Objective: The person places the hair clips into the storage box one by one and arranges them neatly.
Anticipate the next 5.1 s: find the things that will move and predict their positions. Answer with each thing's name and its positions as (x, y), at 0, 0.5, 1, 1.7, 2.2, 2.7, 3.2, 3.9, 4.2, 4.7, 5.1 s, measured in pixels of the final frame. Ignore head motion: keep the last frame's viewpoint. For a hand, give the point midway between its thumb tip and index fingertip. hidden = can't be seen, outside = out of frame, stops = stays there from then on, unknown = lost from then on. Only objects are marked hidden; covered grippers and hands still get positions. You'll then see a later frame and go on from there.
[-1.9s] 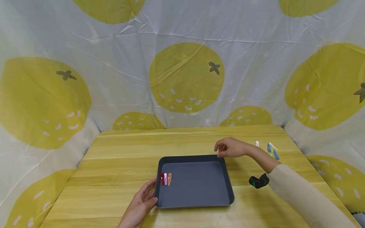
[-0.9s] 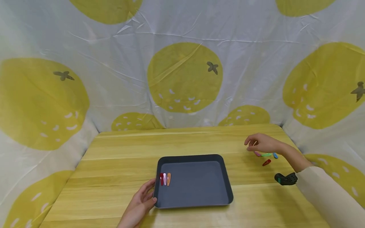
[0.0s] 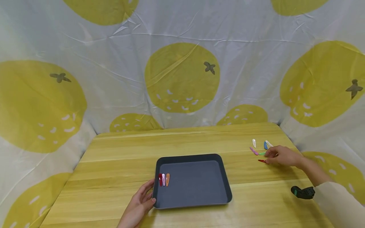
red hair clip: (263, 161) (264, 161) (260, 157) (249, 154) (236, 154) (222, 156) (207, 158) (190, 165) (182, 170) (173, 179) (173, 180)
right hand: (263, 161) (264, 163) (259, 159) (247, 154) (234, 154) (217, 154) (203, 156) (185, 163) (176, 169) (168, 176) (167, 177)

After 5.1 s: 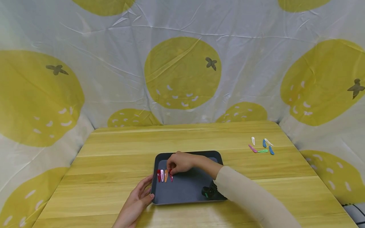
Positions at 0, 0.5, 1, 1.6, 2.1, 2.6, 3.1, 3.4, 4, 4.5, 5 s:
right hand: (166, 174) (166, 174) (166, 174) (166, 173) (172, 167) (184, 161) (196, 153) (207, 148) (227, 143) (241, 143) (248, 148)

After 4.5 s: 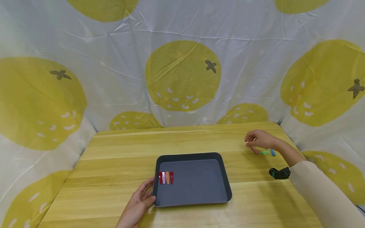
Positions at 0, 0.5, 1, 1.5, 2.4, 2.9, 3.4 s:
pink hair clip: (255, 151) (255, 151) (252, 151) (252, 150) (235, 145) (222, 145) (211, 149)
right hand: (242, 144) (249, 149) (250, 153) (251, 154) (232, 145) (219, 146) (207, 148)

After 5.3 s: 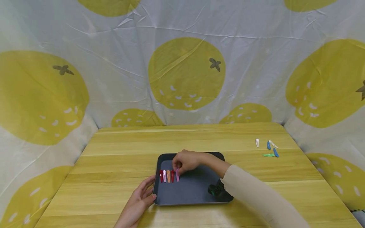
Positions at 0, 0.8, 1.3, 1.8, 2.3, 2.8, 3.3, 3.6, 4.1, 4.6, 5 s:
right hand: (174, 174) (172, 174) (173, 175) (174, 172) (182, 164) (196, 157) (216, 148) (229, 144) (249, 144) (266, 151) (269, 156)

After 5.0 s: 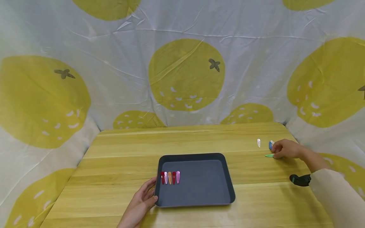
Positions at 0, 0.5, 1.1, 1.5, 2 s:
green hair clip: (270, 156) (269, 156) (268, 151) (261, 148) (249, 146)
right hand: (271, 156) (270, 157) (268, 151) (259, 147) (246, 144)

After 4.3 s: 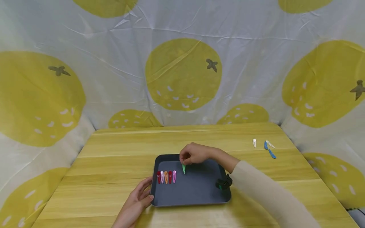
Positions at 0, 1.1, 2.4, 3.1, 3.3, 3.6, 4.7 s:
green hair clip: (184, 168) (179, 177) stops
right hand: (180, 165) (174, 174) (178, 171) (195, 156) (204, 151) (214, 146) (262, 147)

